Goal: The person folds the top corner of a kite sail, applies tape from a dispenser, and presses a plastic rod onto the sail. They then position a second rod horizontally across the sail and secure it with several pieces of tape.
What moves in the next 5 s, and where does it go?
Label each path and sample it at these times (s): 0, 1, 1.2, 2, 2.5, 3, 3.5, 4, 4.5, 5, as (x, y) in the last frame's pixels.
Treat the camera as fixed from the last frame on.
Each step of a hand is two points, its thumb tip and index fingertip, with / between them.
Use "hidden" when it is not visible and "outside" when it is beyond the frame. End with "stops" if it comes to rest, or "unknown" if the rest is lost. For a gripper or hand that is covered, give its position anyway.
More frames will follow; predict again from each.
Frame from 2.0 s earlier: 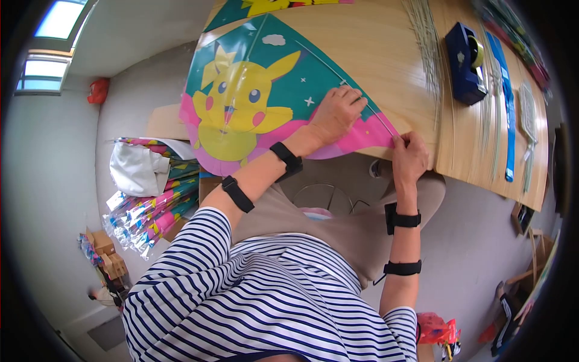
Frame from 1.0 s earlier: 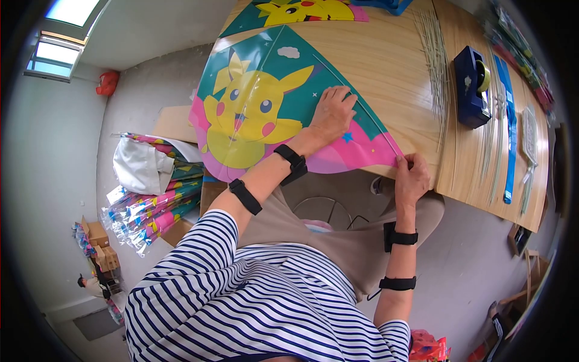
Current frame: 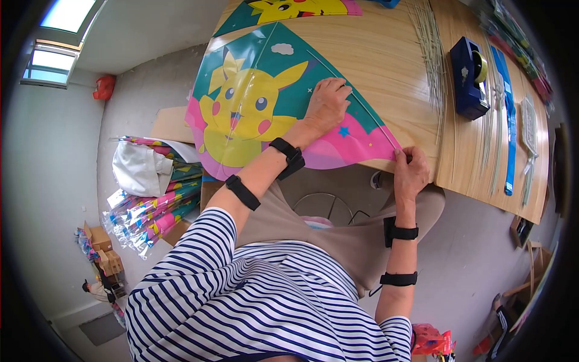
thin white rod with connector: hidden hidden hidden (397, 115) (379, 132) (355, 141) (456, 185) (460, 222) (429, 119) (462, 117)
long strip of clear tape: hidden hidden hidden hidden hidden hidden (484, 195) (472, 203) (466, 200) (467, 193)
left hand: (346, 103)/(349, 89) (358, 133)/(363, 118) (365, 151)/(369, 136) (388, 123)/(399, 117) (375, 126)/(373, 129) (356, 148)/(354, 151) (457, 186)/(455, 186) (459, 219)/(457, 220) (429, 105)/(429, 109) (468, 103)/(462, 102)
right hand: (399, 151)/(404, 156) (445, 126)/(449, 128) (445, 112)/(448, 112) (421, 212)/(422, 212) (446, 183)/(442, 183) (486, 96)/(488, 99) (446, 302)/(442, 307) (430, 300)/(431, 297) (427, 293)/(430, 288) (425, 287)/(427, 284)

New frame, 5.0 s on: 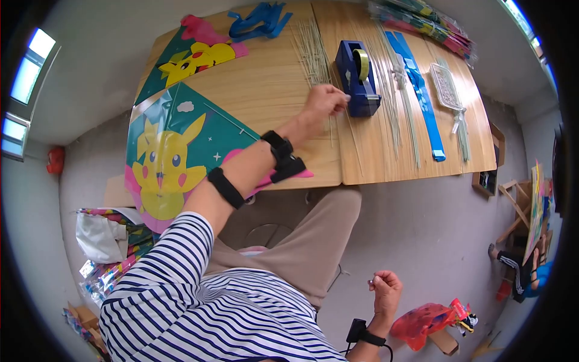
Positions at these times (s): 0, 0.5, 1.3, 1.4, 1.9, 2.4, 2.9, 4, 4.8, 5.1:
long strip of clear tape: (379, 179) (377, 172) (356, 168) (353, 168) (331, 164) (193, 138) (185, 132) (212, 122) (224, 123) (226, 121)
left hand: (349, 98)/(344, 99) (373, 105)/(370, 108) (385, 124)/(379, 121) (394, 120)/(386, 114) (251, 78)/(252, 79) (96, 103)/(98, 96) (111, 106)/(112, 100) (149, 83)/(149, 79) (166, 84)/(165, 81) (168, 84)/(167, 81)
right hand: (377, 278)/(377, 274) (377, 275)/(378, 274) (374, 278)/(375, 277) (374, 277)/(375, 276) (364, 256)/(365, 256) (307, 198)/(308, 195) (292, 182)/(294, 182) (294, 166)/(297, 168) (297, 165)/(304, 164) (297, 165)/(304, 165)

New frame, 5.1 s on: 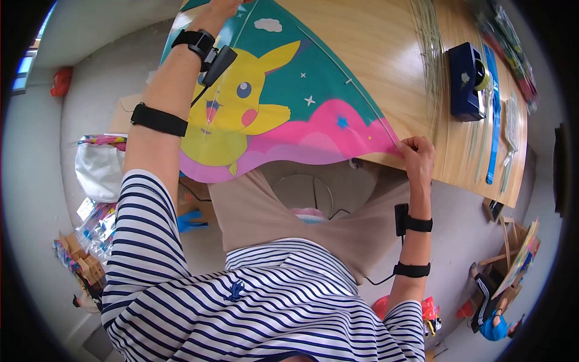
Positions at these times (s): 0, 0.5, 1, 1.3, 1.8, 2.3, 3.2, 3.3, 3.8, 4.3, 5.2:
left hand: outside outside outside outside outside (272, 2)/(272, 0) (281, 6)/(281, 6) (281, 6)/(281, 6) (281, 7)/(280, 6) (279, 6)/(281, 6) (270, 6)/outside

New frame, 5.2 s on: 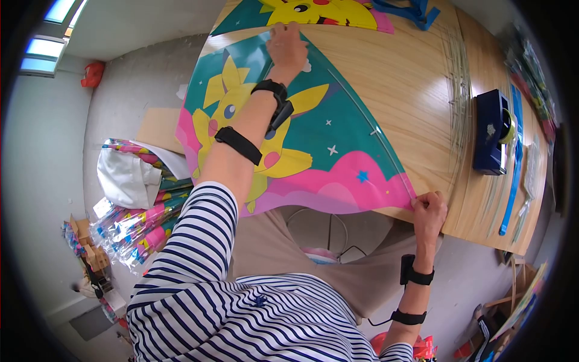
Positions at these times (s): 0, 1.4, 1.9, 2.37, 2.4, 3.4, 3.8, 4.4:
left hand: (300, 41)/(299, 32) (322, 79)/(323, 62) (317, 80)/(318, 60) (313, 83)/(314, 62) (313, 84)/(315, 62) (316, 84)/(316, 62) (328, 84)/(327, 69) (356, 104)/(345, 94)
right hand: (415, 202)/(420, 204) (419, 204)/(425, 206) (373, 108)/(374, 105) (327, 58)/(325, 56) (328, 58)/(327, 56) (381, 126)/(378, 126) (401, 152)/(401, 150) (404, 166)/(400, 166)

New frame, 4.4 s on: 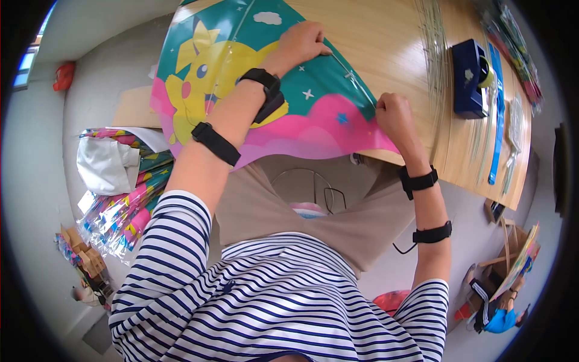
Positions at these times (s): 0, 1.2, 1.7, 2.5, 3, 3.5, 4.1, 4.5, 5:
left hand: (328, 51)/(316, 42) (375, 155)/(381, 142) (375, 162)/(379, 151) (355, 194)/(357, 183) (355, 194)/(357, 184) (352, 195)/(354, 185) (343, 161)/(345, 149) (332, 138)/(336, 123) (345, 126)/(346, 108)
right hand: (383, 107)/(379, 107) (403, 146)/(404, 145) (452, 131)/(452, 129) (491, 110)/(487, 108) (483, 134)/(478, 131) (477, 123)/(475, 120) (414, 112)/(415, 110) (360, 79)/(364, 77) (360, 77)/(363, 76)

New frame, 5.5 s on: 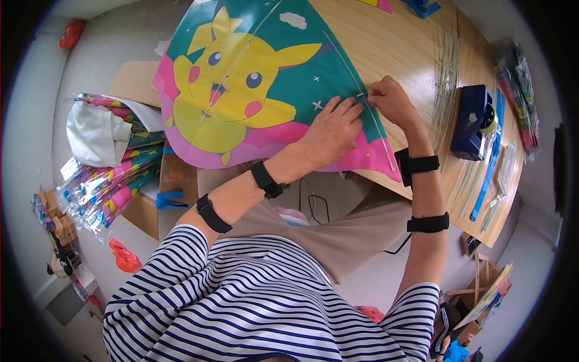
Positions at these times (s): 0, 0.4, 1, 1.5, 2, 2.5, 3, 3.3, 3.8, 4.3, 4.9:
right hand: (370, 99)/(375, 97) (368, 97)/(374, 96) (394, 92)/(396, 94) (365, 100)/(368, 100) (479, 150)/(480, 152) (490, 151)/(486, 153) (479, 174)/(468, 170) (477, 162)/(476, 160) (472, 163)/(471, 162) (464, 150)/(461, 152) (366, 86)/(365, 87)

